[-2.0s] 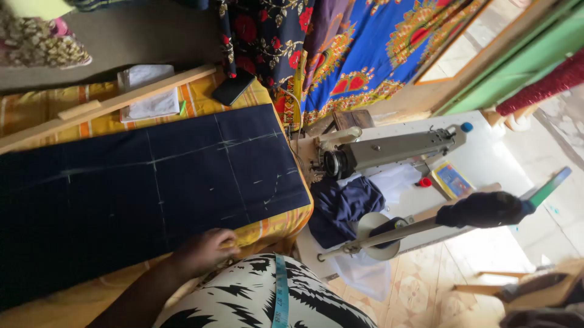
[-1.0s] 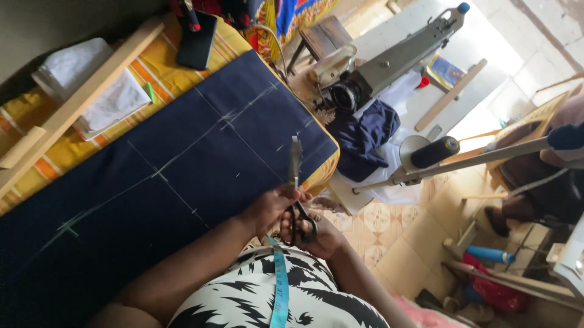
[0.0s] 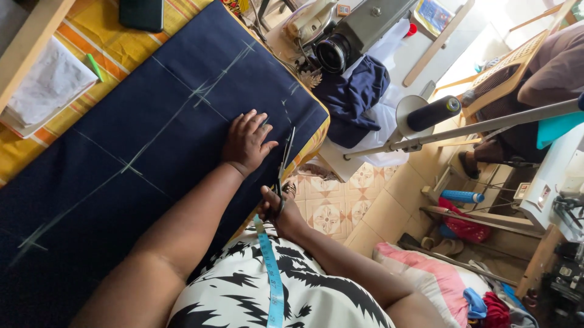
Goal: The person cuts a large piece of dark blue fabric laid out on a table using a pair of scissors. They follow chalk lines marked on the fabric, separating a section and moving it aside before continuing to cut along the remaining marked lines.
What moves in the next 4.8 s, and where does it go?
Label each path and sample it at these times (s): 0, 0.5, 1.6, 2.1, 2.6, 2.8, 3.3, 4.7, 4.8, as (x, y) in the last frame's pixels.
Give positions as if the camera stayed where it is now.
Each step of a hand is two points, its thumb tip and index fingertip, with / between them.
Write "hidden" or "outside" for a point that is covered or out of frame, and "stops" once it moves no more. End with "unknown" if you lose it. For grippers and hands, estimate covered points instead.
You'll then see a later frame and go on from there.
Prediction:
black-handled scissors: (281, 173) (281, 173) (280, 173) (284, 167) (287, 164) (290, 162) (298, 151) (301, 146) (302, 146)
right hand: (263, 188)/(266, 202) (261, 184)/(266, 199) (260, 183)/(264, 199) (266, 176)/(272, 190) (270, 177)/(278, 188) (274, 178)/(283, 189) (285, 166)/(298, 176) (292, 165)/(300, 170) (292, 166)/(300, 169)

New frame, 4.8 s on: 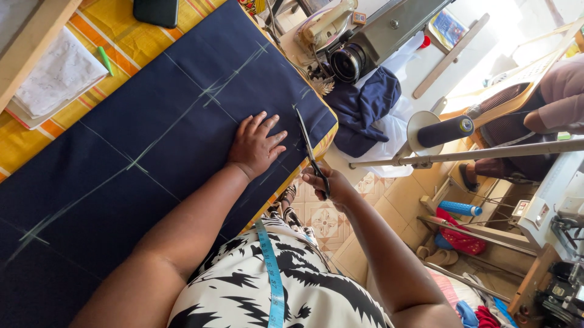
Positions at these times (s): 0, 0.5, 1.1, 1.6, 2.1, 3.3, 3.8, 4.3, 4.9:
black-handled scissors: (311, 155) (311, 149) (310, 150) (296, 146) (292, 142) (278, 130) (283, 128) (285, 125) (327, 166)
left hand: (287, 146)/(286, 133) (286, 147)/(286, 134) (286, 147)/(285, 134) (281, 138)/(278, 126) (278, 134)/(276, 124) (261, 127)/(267, 119) (263, 129)/(268, 121) (265, 130)/(268, 121) (271, 130)/(273, 118)
right hand: (300, 174)/(307, 178) (301, 169)/(313, 175) (300, 171)/(313, 175) (281, 162)/(292, 172) (275, 156)/(284, 167) (262, 135)/(260, 152) (268, 125)/(266, 143) (267, 121)/(266, 138) (311, 164)/(305, 176)

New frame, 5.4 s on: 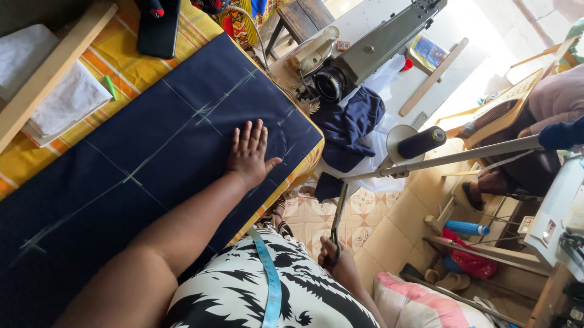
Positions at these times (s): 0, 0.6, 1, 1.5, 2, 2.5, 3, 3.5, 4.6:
black-handled scissors: (336, 223) (342, 200) (345, 180) (336, 160) (334, 160) (336, 163) (335, 162) (330, 169) (320, 154)
left hand: (281, 159)/(266, 128) (290, 140)/(274, 111) (294, 149)/(277, 110) stops
right hand: (321, 237)/(325, 245) (337, 223)/(350, 218) (344, 203)/(357, 198) (333, 186)/(348, 180) (332, 185)/(347, 178) (333, 187)/(349, 182) (330, 184)/(348, 181) (324, 191)/(336, 191) (313, 175)/(325, 179)

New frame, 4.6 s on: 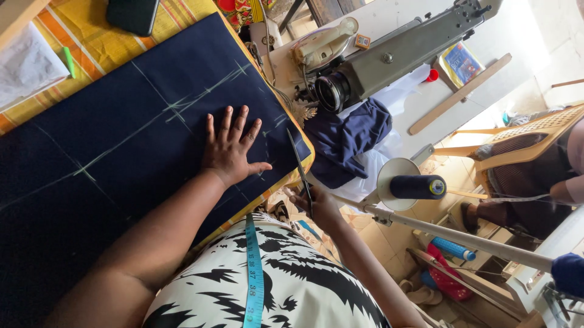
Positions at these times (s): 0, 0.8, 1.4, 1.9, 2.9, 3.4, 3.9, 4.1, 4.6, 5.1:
black-handled scissors: (302, 173) (292, 164) (291, 164) (294, 190) (294, 196) (279, 222) (341, 295) (338, 296) outside outside
navy fabric corner offcut: hidden hidden (302, 148) (313, 157) hidden hidden hidden hidden hidden hidden
left hand: (272, 167)/(260, 119) (271, 167)/(259, 119) (270, 167)/(259, 119) (268, 164)/(256, 123) (139, 249)/(112, 224) outside outside outside outside outside
right hand: (289, 197)/(302, 202) (277, 183)/(287, 192) (273, 175)/(283, 187) (282, 210)/(291, 216) (289, 224)/(304, 226) (273, 256)/(287, 250) (300, 298)/(317, 297) (304, 304)/(318, 303) outside outside

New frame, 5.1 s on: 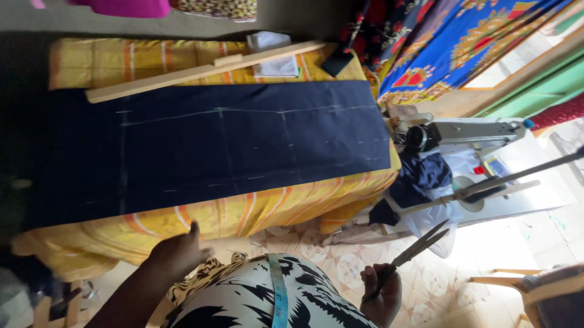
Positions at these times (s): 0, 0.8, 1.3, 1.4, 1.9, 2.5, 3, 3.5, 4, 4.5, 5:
black-handled scissors: (401, 259) (168, 250) (119, 227) (120, 221) (122, 211) (125, 192) (128, 172) (128, 154) (121, 135) (122, 129) (119, 130)
left hand: (214, 249)/(195, 223) (110, 206)/(105, 198) (117, 204)/(114, 198) (119, 204)/(118, 199) (112, 198)/(113, 197) (104, 196)/(107, 195) (107, 199)/(111, 193) (107, 201)/(113, 194) (103, 196)/(107, 191) (98, 193)/(102, 189) (98, 193)/(102, 188)
right hand: (369, 267)/(375, 270) (171, 270)/(168, 281) (103, 253)/(114, 262) (102, 245)/(114, 254) (105, 232)/(117, 244) (110, 210)/(121, 222) (115, 187)/(125, 202) (120, 165)/(125, 182) (118, 144)/(119, 163) (114, 139)/(119, 156) (115, 139)/(117, 156)

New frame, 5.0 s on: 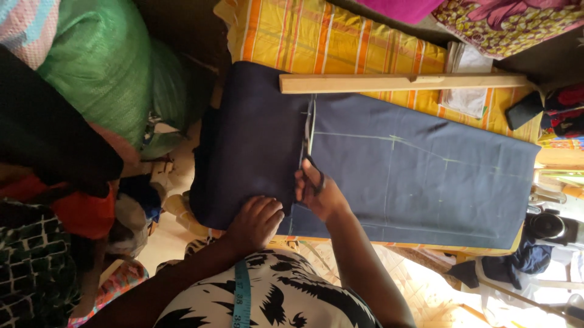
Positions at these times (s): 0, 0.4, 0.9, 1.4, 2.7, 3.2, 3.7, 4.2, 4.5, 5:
black-handled scissors: (308, 149) (314, 161) (316, 141) (324, 137) (310, 145) (311, 130) (312, 128) (319, 181) (309, 288) (298, 294)
left hand: (280, 218)/(283, 212) (281, 220)/(283, 215) (280, 217)/(284, 212) (281, 219)/(284, 213) (263, 203)/(263, 187) (265, 203)/(266, 187) (264, 203)/(266, 189) (243, 185)/(235, 160) (272, 237)/(271, 222) (281, 236)/(278, 238)
right hand: (305, 161)/(297, 175) (311, 174)/(303, 189) (308, 154)/(305, 168) (317, 149)/(311, 162) (300, 152)/(294, 168) (299, 135)/(298, 152) (299, 133)/(300, 149) (322, 198)/(310, 209) (325, 318)/(311, 316) (294, 327)/(291, 322)

